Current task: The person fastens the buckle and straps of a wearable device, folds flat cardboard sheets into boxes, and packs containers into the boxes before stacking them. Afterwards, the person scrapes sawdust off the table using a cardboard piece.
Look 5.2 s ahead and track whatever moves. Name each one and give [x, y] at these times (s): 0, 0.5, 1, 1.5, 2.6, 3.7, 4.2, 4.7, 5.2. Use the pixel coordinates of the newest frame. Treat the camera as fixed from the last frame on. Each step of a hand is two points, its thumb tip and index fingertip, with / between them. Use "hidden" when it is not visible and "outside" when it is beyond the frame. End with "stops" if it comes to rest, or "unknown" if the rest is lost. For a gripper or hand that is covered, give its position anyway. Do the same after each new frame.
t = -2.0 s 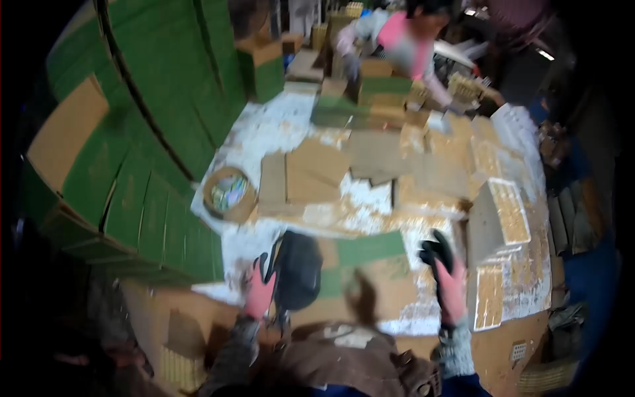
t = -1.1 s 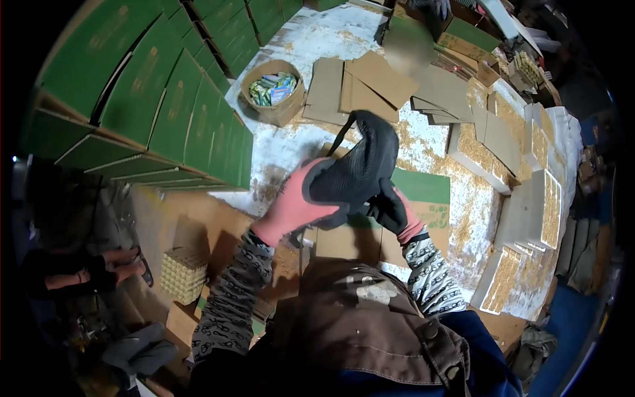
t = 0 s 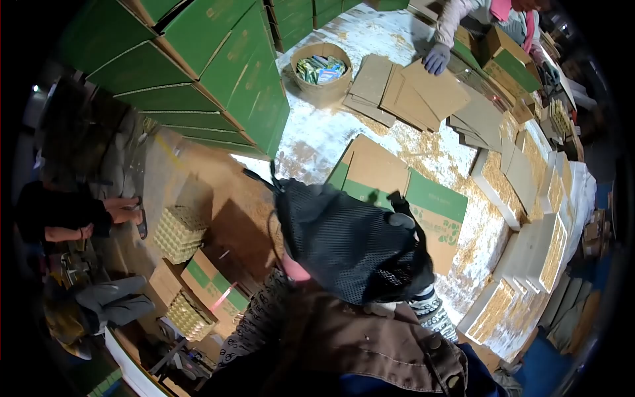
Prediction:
black waist pouch with buckle strap: [349, 243] [271, 258] [213, 282] [249, 329] [290, 278] [418, 261] [441, 287] [444, 301] [446, 305]
left hand: [311, 213]/[321, 192] [225, 223]/[237, 213] [185, 251]/[200, 252] [239, 296]/[254, 293] [288, 256]/[302, 257] [412, 251]/[416, 231] [425, 285]/[442, 266] [422, 290]/[451, 283] [431, 302]/[455, 287]
right hand: [378, 256]/[389, 226] [337, 277]/[334, 236] [438, 292]/[439, 293] [412, 335]/[408, 337] [421, 302]/[412, 298] [431, 305]/[433, 282] [442, 320]/[442, 296] [445, 321]/[441, 302] [435, 319]/[437, 301]

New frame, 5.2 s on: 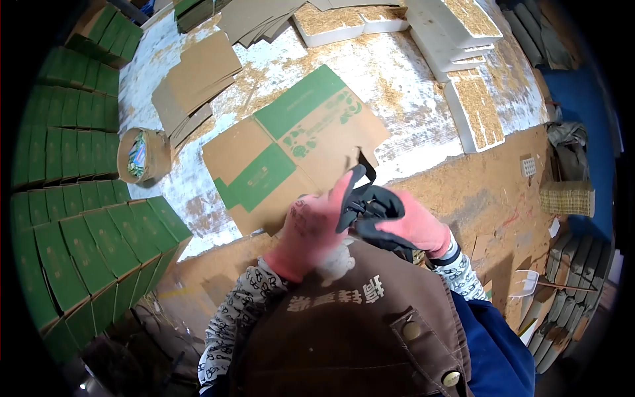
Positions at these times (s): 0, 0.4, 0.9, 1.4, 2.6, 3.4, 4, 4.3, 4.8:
black waist pouch with buckle strap: [361, 203] [341, 201] [313, 184] [312, 182] [270, 190] [225, 109] [220, 90] [217, 93] [228, 88]
left hand: [350, 213]/[353, 173] [347, 236]/[335, 177] [284, 191]/[303, 181] [295, 189]/[310, 188] [127, 93]/[121, 66] [314, 50]/[320, 43] [291, 74]/[289, 49] [301, 74]/[293, 43] [317, 83]/[312, 40]
right hand: [369, 228]/[358, 202] [373, 227]/[359, 198] [361, 219]/[347, 209] [337, 204]/[326, 168] [424, 224]/[421, 222] [359, 45]/[347, 19] [338, 65]/[334, 29] [340, 67]/[337, 32] [350, 81]/[346, 39]

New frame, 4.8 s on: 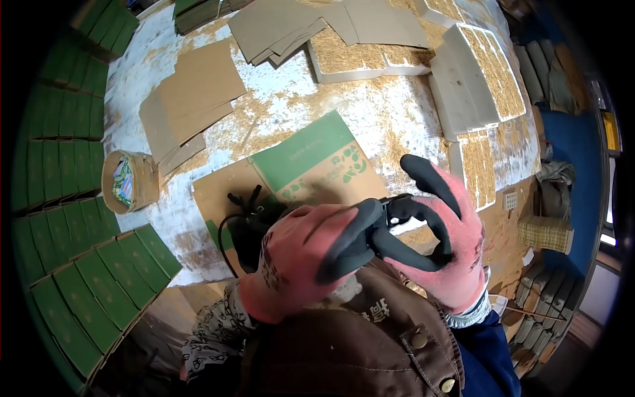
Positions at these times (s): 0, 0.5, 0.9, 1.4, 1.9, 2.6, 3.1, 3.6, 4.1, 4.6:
black waist pouch with buckle strap: [254, 236] [264, 233] [252, 227] [247, 198] [237, 190] stops
left hand: [355, 244]/[367, 209] [347, 258]/[342, 225] [344, 244]/[348, 189] [338, 211]/[335, 170] [312, 207]/[310, 160] [325, 206]/[320, 164] [326, 209]/[319, 167] [330, 213]/[327, 162] [319, 223]/[325, 170] [325, 224]/[336, 175]
right hand: [390, 249]/[401, 203] [405, 232]/[428, 200] [390, 251]/[384, 198] [364, 213]/[360, 188] [365, 203]/[353, 171] [363, 195]/[352, 174] [361, 208]/[357, 174] [350, 214]/[366, 184] [373, 209]/[363, 169] [368, 208]/[363, 193]

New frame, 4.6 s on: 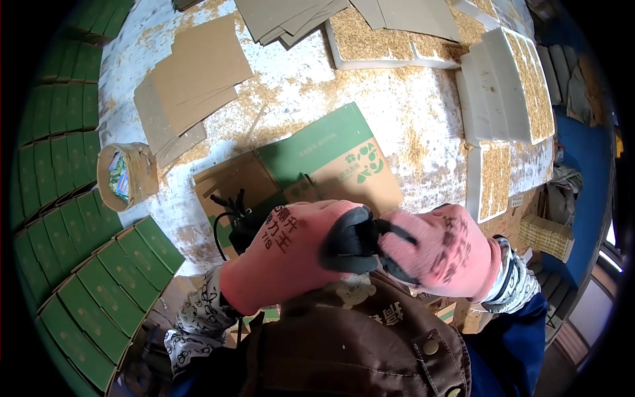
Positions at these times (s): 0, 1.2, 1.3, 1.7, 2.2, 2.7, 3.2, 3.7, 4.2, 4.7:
left hand: [345, 267]/[362, 215] [346, 267]/[360, 226] [347, 271]/[361, 231] [359, 256]/[362, 212] [363, 256]/[364, 226] [357, 253]/[361, 210] [355, 254]/[364, 211] [349, 259]/[356, 211] [353, 251]/[351, 211] [356, 246]/[357, 208]
right hand: [394, 259]/[392, 244] [401, 262]/[392, 231] [399, 263]/[387, 236] [391, 257]/[391, 205] [391, 245]/[394, 214] [379, 243]/[388, 209] [373, 237]/[381, 205] [389, 235]/[381, 219] [381, 244]/[381, 221] [371, 236]/[372, 203]

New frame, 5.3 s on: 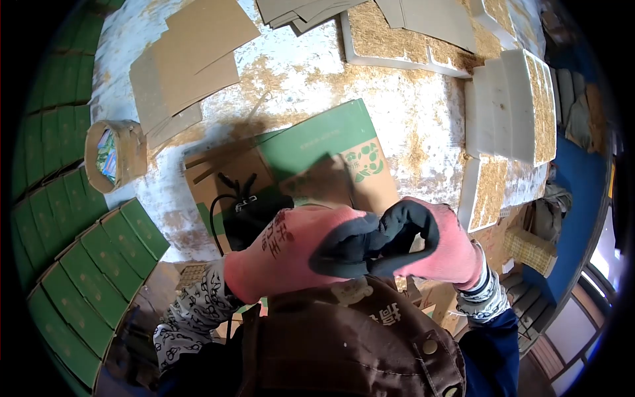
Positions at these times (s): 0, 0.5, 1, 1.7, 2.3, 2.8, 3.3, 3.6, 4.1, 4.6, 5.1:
black waist pouch with buckle strap: [253, 218] [251, 218] [245, 215] [245, 218] [240, 217] [238, 215] [229, 212] [227, 210] [229, 207] [229, 206] [224, 209]
left hand: [356, 269]/[372, 227] [349, 245]/[359, 214] [342, 262]/[366, 218] [342, 260]/[354, 220] [344, 257]/[355, 217] [332, 244]/[333, 211] [310, 250]/[312, 218] [306, 241]/[311, 209] [310, 241]/[308, 208] [301, 242]/[301, 202] [299, 248]/[305, 205]
right hand: [391, 256]/[391, 228] [379, 247]/[378, 222] [397, 231]/[389, 219] [379, 262]/[380, 240] [390, 246]/[386, 236] [346, 239]/[350, 228] [359, 244]/[357, 233] [343, 243]/[343, 220] [327, 240]/[323, 216] [349, 234]/[350, 207] [332, 241]/[332, 228]

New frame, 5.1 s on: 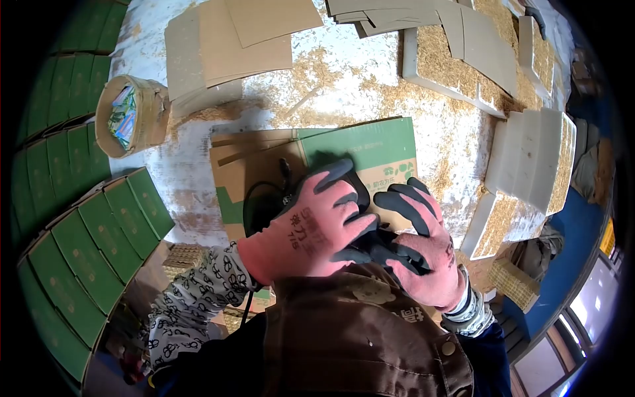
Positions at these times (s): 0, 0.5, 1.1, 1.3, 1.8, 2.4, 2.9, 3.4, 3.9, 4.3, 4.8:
black waist pouch with buckle strap: [276, 210] [278, 208] [291, 223] [294, 226] [294, 233] [298, 236] [288, 237] [289, 244] [295, 240] [293, 238] [290, 243]
left hand: [351, 263]/[368, 222] [326, 261]/[346, 223] [313, 242]/[324, 201] [321, 239]/[332, 209] [310, 235]/[325, 205] [321, 251]/[336, 215] [266, 264]/[286, 193] [282, 249]/[300, 200] [302, 254]/[321, 202] [299, 250]/[314, 202] [284, 249]/[301, 201]
right hand: [391, 262]/[395, 250] [434, 195]/[428, 150] [382, 228]/[382, 202] [387, 221]/[390, 196] [398, 214]/[398, 212] [382, 208]/[377, 179] [350, 226]/[335, 211] [355, 220]/[336, 208] [343, 221]/[330, 214] [349, 220]/[337, 217] [330, 238]/[324, 203]

